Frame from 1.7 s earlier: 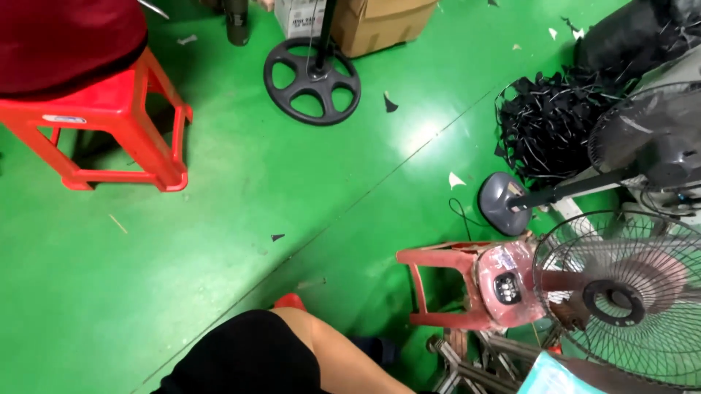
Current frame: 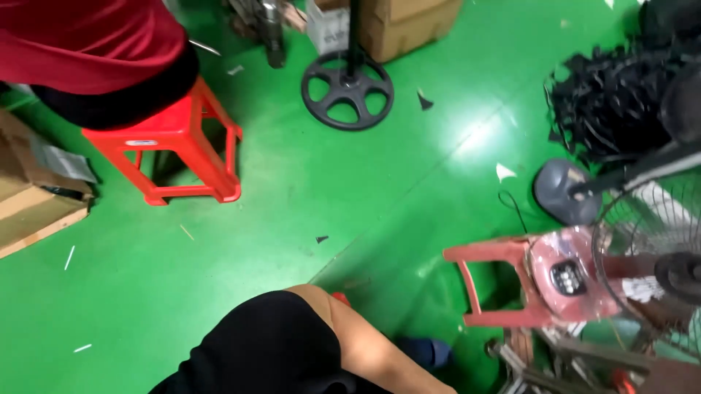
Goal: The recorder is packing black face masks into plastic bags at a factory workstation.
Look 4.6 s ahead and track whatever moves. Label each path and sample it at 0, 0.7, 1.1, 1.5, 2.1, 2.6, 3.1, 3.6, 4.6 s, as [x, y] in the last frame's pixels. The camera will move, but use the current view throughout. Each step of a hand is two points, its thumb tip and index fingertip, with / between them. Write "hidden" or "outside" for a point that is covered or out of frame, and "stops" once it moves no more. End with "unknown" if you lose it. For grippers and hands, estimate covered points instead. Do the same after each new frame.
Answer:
left hand: outside outside outside/[557, 381] outside/[554, 379] outside outside outside outside outside

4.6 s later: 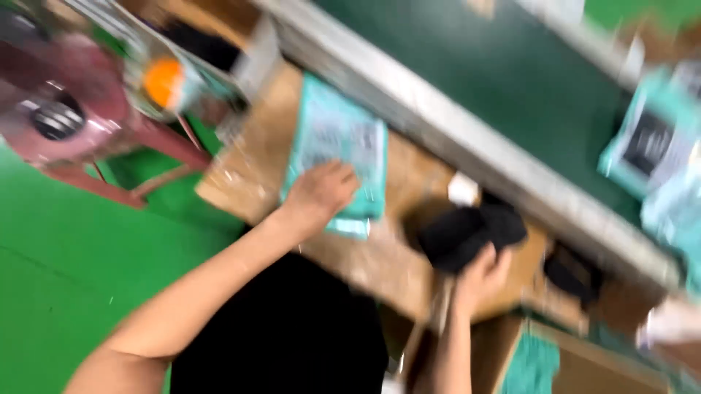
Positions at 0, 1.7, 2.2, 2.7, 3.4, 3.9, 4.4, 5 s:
stack of black face masks: [466, 234] hidden hidden hidden [280, 281] [274, 290] [423, 307] hidden
teal plastic mask bag: [337, 148] hidden hidden [273, 202] [281, 269] [279, 266] [479, 285] [640, 188]

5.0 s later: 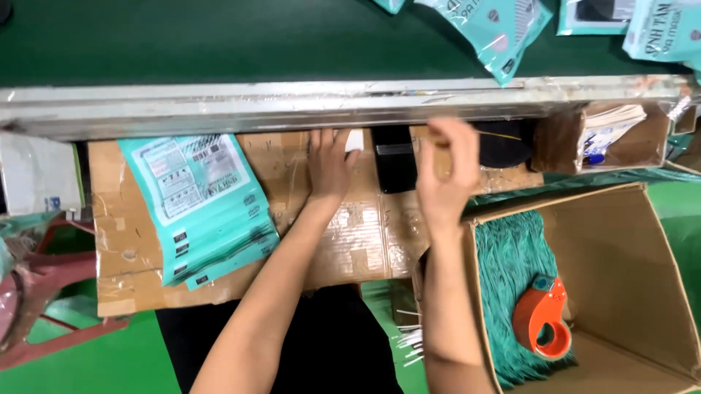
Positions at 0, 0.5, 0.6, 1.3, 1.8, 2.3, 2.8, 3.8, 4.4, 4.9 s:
small bundle of white labels: [354, 140] [354, 140] [354, 140] [354, 140] [333, 157] [324, 183] [344, 153] [323, 165] stops
stack of black face masks: hidden hidden hidden hidden hidden hidden hidden [172, 11] [371, 222] [377, 205]
left hand: [358, 153]/[350, 124] [355, 176]/[327, 140] [358, 178]/[331, 139] [355, 147]/[335, 120] [335, 170]/[323, 145] [330, 167]/[363, 166] [344, 169]/[351, 163] [226, 57]/[220, 46] [368, 255]/[333, 183] [361, 226]/[340, 178]
right hand: [424, 142]/[435, 121] [373, 165]/[413, 137] [375, 163]/[411, 135] [370, 165]/[396, 131] [350, 173]/[353, 126] [336, 208]/[326, 159] [352, 176]/[350, 133] [376, 198]/[378, 162] [365, 243]/[394, 185] [382, 227]/[387, 197]

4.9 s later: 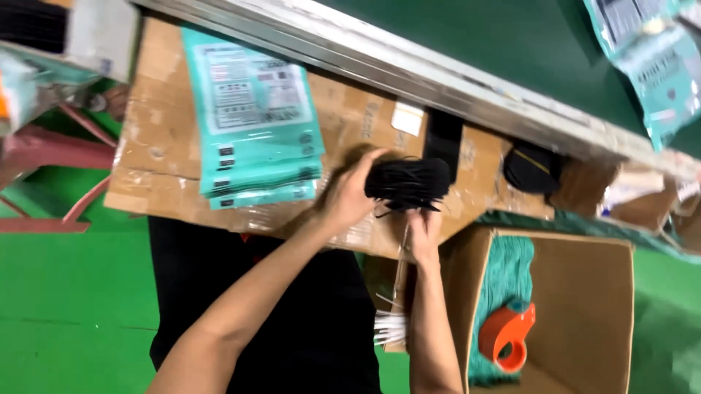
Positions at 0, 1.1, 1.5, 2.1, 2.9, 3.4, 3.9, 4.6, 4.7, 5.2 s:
stack of empty teal mask bags: [254, 118] [254, 118] [254, 118] [254, 118] [254, 118] [254, 118] [254, 118] [232, 123] [231, 125] [243, 114]
stack of black face masks: [407, 183] [315, 191] [330, 183] [323, 97] [325, 213] [317, 236] [359, 211] hidden hidden hidden
teal plastic mask bag: hidden [274, 123] [287, 97] [290, 74] [351, 200] [334, 221] [380, 198] outside stops
left hand: [390, 198]/[384, 146] [273, 146]/[275, 141] [287, 161]/[264, 133] [349, 236]/[353, 228] [278, 189]/[280, 174] [299, 194]/[295, 189] [327, 189]/[321, 167] [184, 88]/[150, 53] [187, 89]/[153, 52] [182, 101]/[179, 89]
right hand: [402, 206]/[415, 179] [329, 174]/[342, 168] [353, 156]/[368, 130] [351, 169]/[342, 161] [420, 187]/[430, 177] [393, 189]/[394, 189] [415, 172]/[430, 173] [266, 102]/[285, 68] [257, 108]/[282, 71] [304, 106]/[307, 82]

